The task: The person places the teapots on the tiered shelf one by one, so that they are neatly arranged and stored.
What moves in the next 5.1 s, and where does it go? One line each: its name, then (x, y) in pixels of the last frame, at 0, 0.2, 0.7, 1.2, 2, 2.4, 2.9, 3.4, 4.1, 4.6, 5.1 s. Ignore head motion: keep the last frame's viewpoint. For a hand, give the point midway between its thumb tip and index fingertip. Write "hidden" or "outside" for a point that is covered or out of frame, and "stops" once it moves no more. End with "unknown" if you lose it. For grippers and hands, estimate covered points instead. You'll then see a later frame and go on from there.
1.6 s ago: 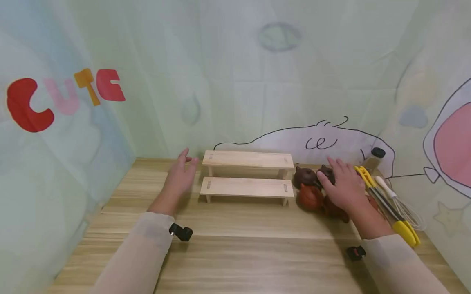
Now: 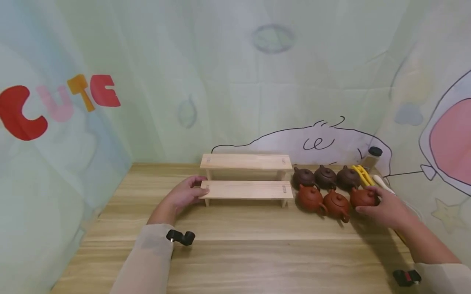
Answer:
red clay teapot: (364, 198) (349, 189) (268, 178) (235, 160) (224, 153) stops
red clay teapot: (336, 205) (336, 205) (336, 205) (336, 205) (336, 205) (336, 205) (336, 205) (336, 203) (335, 203) (325, 182) (284, 170)
right hand: (349, 196) (333, 186) (256, 178) (223, 159) (212, 151) (238, 161) (288, 184) (321, 196) (323, 202) (313, 183) (273, 169)

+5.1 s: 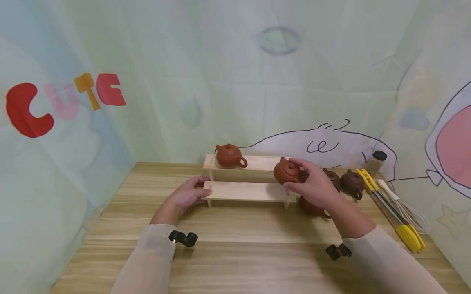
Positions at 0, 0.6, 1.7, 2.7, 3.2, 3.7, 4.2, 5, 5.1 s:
red clay teapot: (287, 171) (266, 159) (255, 157) stops
red clay teapot: (311, 205) (311, 205) (311, 205) (311, 205) (314, 200) (313, 200) (314, 200) (303, 173) (298, 169)
right hand: (277, 171) (256, 159) (266, 162) (306, 190) (304, 196) (304, 199) (305, 200) (294, 172) (289, 168)

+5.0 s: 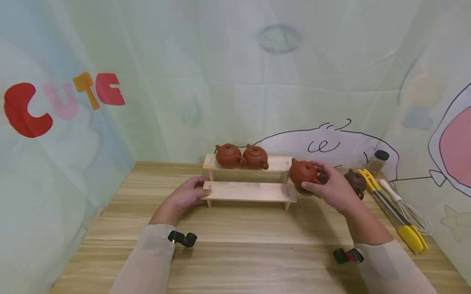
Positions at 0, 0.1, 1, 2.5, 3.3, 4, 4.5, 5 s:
red clay teapot: (303, 173) (298, 169) (281, 157) stops
dark brown clay teapot: (355, 182) (355, 182) (355, 182) (355, 182) (353, 181) (361, 180) (327, 187) (274, 208)
right hand: (295, 173) (290, 168) (273, 155) (347, 173) (341, 177) (348, 174) (309, 185) (260, 205)

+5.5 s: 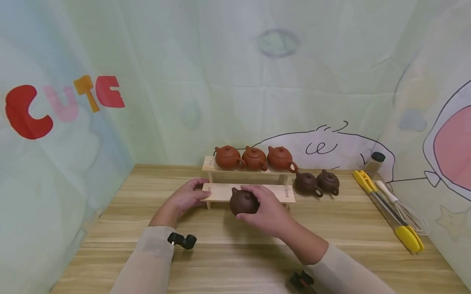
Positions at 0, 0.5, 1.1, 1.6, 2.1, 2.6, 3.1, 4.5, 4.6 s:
dark brown clay teapot: (244, 203) (228, 189) (222, 187) stops
right hand: (230, 200) (216, 185) (209, 185) (233, 183) (276, 189) (310, 180) (321, 175) (316, 177) (312, 180)

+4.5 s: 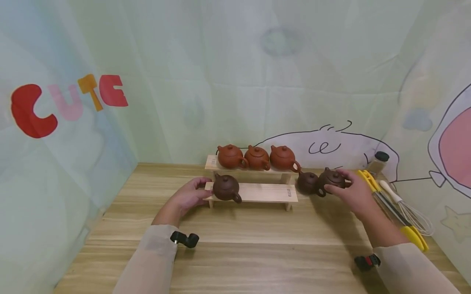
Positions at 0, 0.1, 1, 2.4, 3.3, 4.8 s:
dark brown clay teapot: (332, 180) (328, 184) (267, 192) (255, 188) stops
right hand: (319, 177) (315, 179) (256, 188) (251, 185) (306, 180) (299, 180)

